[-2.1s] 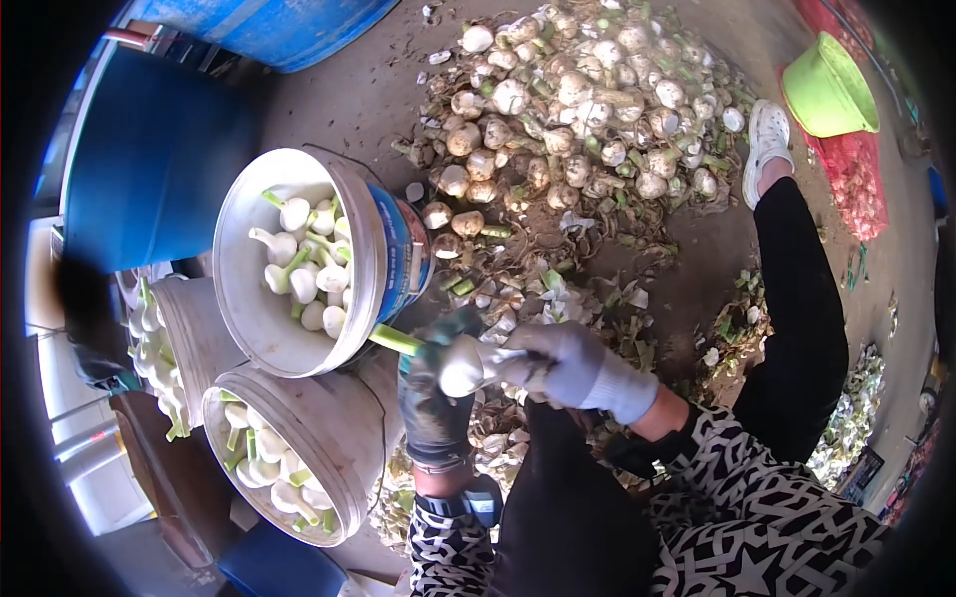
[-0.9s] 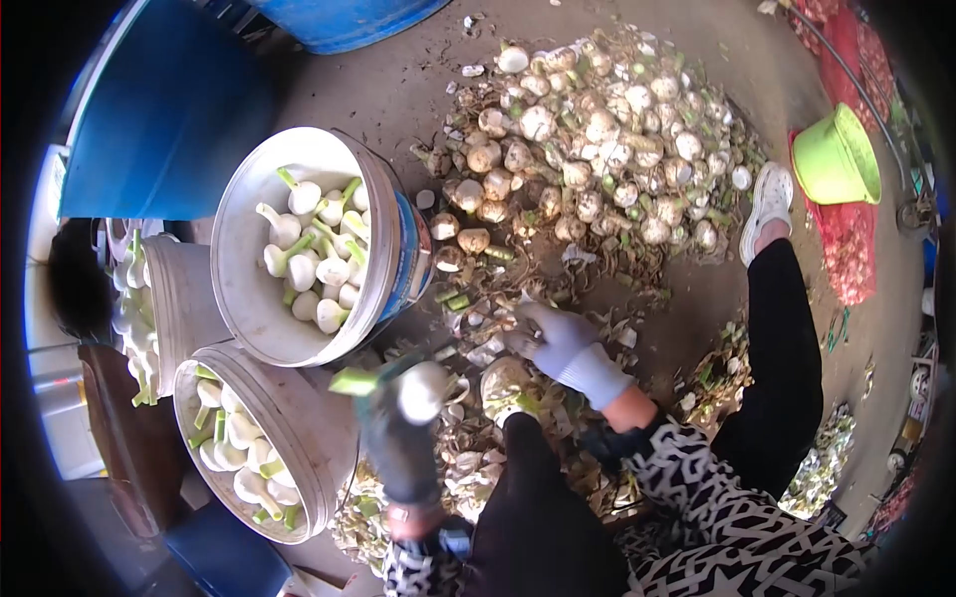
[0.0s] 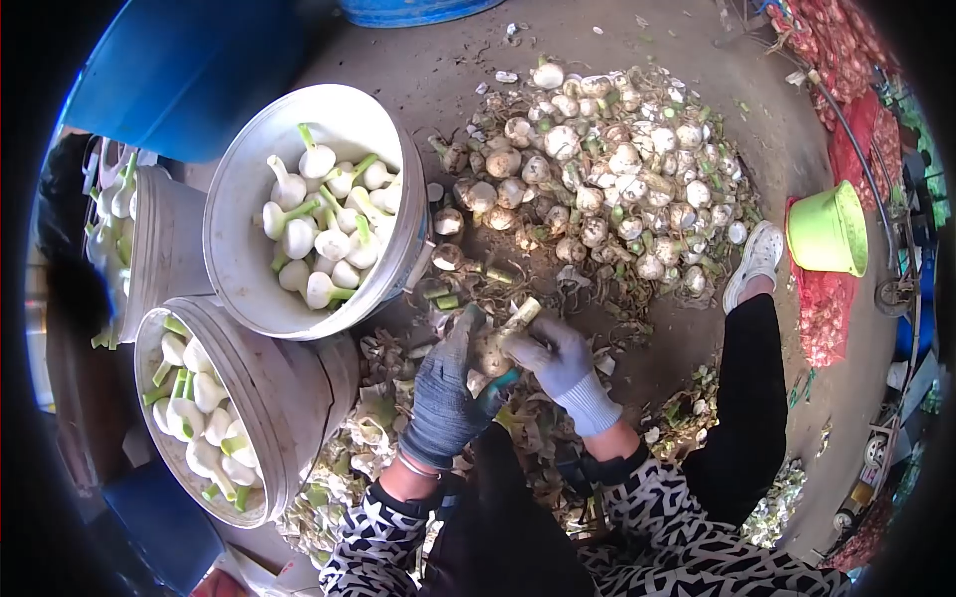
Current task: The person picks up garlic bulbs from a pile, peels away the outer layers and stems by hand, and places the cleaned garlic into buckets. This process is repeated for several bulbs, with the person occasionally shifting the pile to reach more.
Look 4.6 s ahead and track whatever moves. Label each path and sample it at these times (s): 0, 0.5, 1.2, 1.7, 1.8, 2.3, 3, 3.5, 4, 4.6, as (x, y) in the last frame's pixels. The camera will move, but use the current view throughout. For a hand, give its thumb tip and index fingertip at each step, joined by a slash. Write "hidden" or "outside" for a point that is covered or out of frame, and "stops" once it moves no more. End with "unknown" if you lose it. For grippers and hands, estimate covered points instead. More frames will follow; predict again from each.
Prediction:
garlic bulb with green stem: (494, 351) (467, 380) (468, 379) (480, 391) (485, 387) (477, 365) (485, 390) (491, 379) (479, 373) (262, 474)
left hand: (509, 378)/(469, 311) (491, 381)/(474, 344) (461, 352)/(470, 338) (471, 386)/(482, 349) (477, 389)/(493, 355) (447, 353)/(461, 338) (455, 401)/(461, 358) (456, 366)/(471, 346) (427, 347)/(464, 336) (232, 472)/(228, 420)
right hand: (510, 340)/(508, 330) (500, 385)/(501, 398) (495, 386)/(488, 376) (498, 393)/(474, 380) (512, 396)/(475, 385) (552, 392)/(558, 363) (519, 387)/(497, 382) (581, 372)/(567, 394) (513, 387)/(521, 375) (522, 349)/(525, 322)

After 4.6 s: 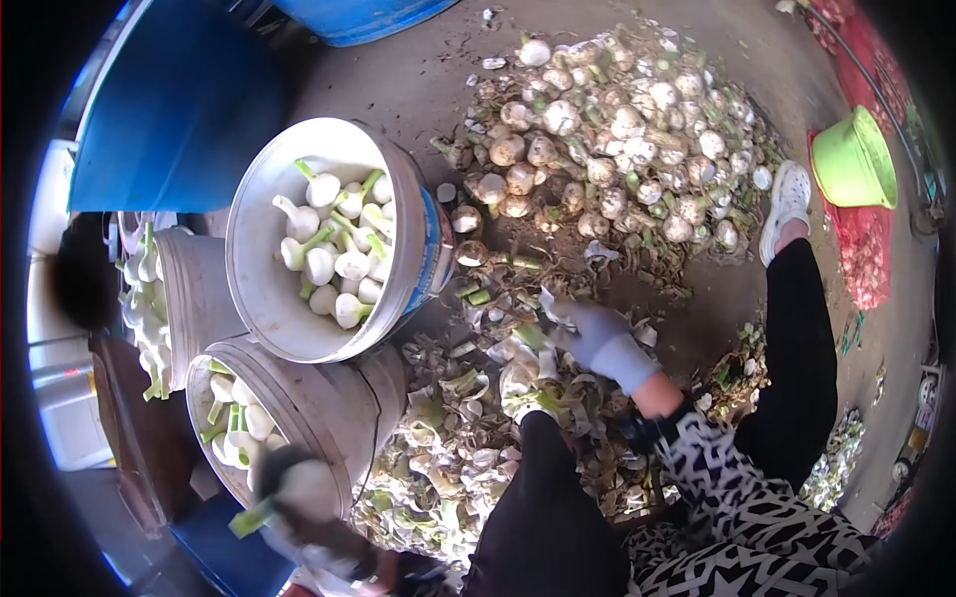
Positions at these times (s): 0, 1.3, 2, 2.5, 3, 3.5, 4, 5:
garlic bulb with green stem: (472, 252) (501, 384) (465, 369) (389, 416) hidden hidden hidden hidden
garlic bulb with green stem: hidden (542, 220) (542, 220) (542, 220) (520, 273) (502, 359) (502, 369) (493, 345)
left hand: (278, 491)/(273, 446) (496, 365)/(482, 328) (411, 347)/(451, 337) (335, 412)/(340, 375) (376, 429)/(323, 383) (523, 376)/(489, 335) (484, 334)/(489, 323) (458, 323)/(495, 302)
right hand: (553, 336)/(554, 307) (507, 390)/(502, 402) (639, 392)/(613, 394) (577, 335)/(580, 305) (537, 273)/(528, 255) (515, 346)/(514, 330) (535, 369)/(521, 372) (551, 390)/(560, 341)

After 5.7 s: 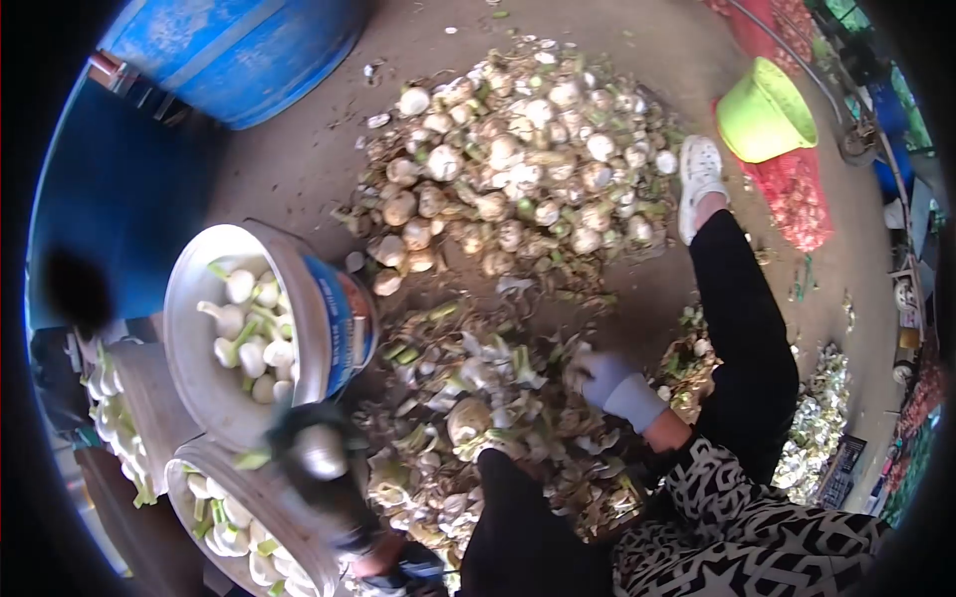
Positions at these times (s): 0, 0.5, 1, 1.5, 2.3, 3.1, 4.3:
garlic bulb with green stem: hidden (595, 249) (595, 249) (514, 321) (421, 393) (346, 492) hidden
left hand: (303, 428)/(304, 402) (399, 387)/(372, 354) (456, 391)/(450, 367) (512, 364)/(486, 311) (438, 399)/(429, 358) (304, 476)/(310, 452) (452, 404)/(442, 371)
right hand: (573, 382)/(576, 371) (568, 280)/(585, 261) (619, 240)/(622, 262) (533, 300)/(525, 304) (470, 365)/(443, 384) (576, 368)/(579, 344) (491, 400)/(473, 406)

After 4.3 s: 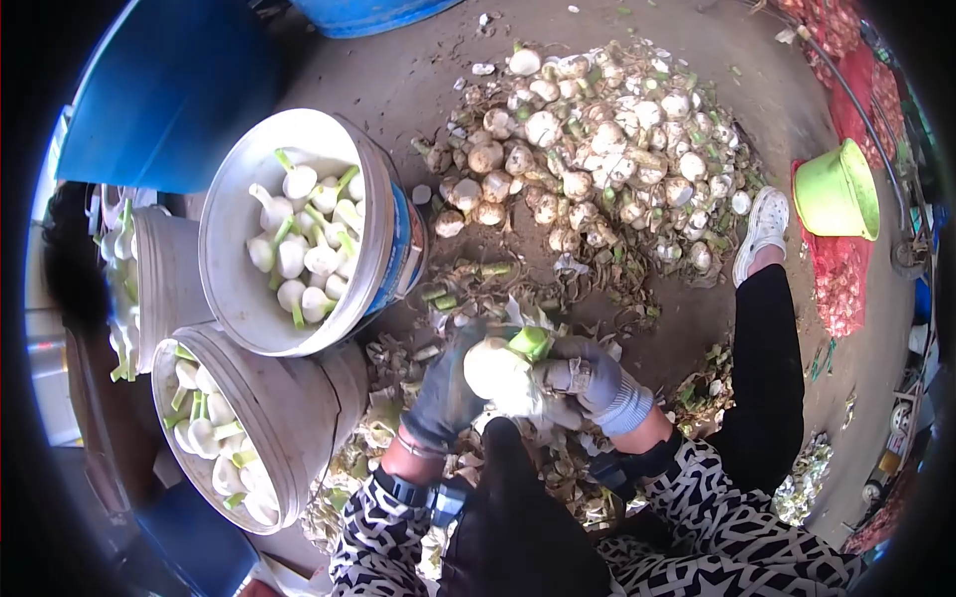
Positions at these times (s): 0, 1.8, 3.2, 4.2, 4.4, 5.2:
garlic bulb with green stem: (494, 367) (383, 390) hidden hidden hidden hidden
small garlic bulb: hidden hidden (498, 355) (506, 378) (515, 376) (413, 560)
left hand: (495, 361)/(493, 326) (390, 385)/(363, 354) (491, 374)/(501, 340) (507, 396)/(511, 339) (493, 360)/(506, 343) (305, 452)/(422, 419)
right hand: (545, 367)/(522, 368) (603, 364)/(610, 334) (526, 356)/(527, 350) (518, 380)/(501, 389) (555, 378)/(550, 416) outside/(555, 570)

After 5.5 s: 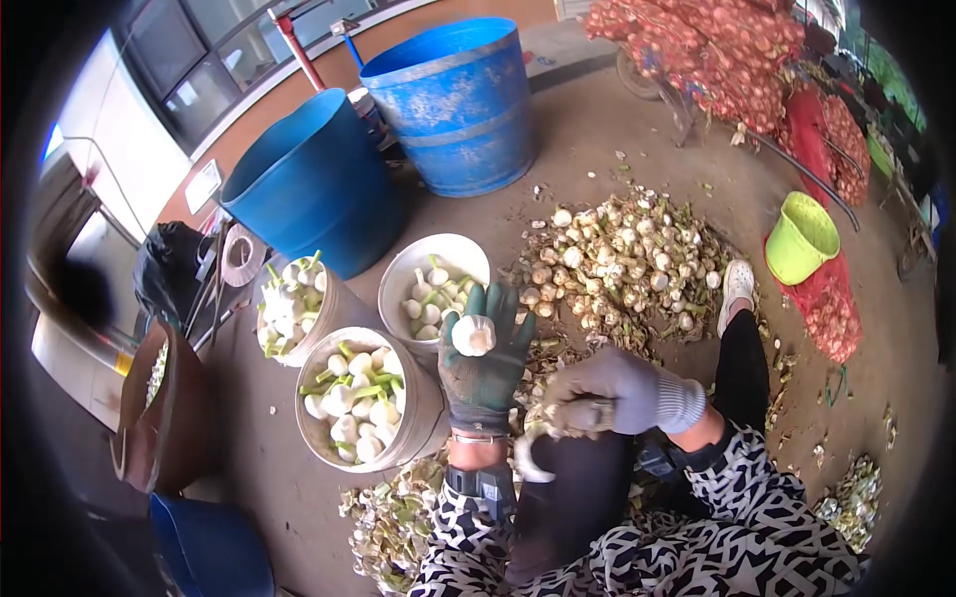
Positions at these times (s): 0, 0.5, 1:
strip of garlic peel: (529, 458) (744, 475) (881, 437)
left hand: (448, 314)/(480, 284) (315, 358)/(332, 326) (588, 305)/(629, 291)
right hand: (562, 407)/(562, 412) (780, 456)/(770, 454) (901, 414)/(897, 400)

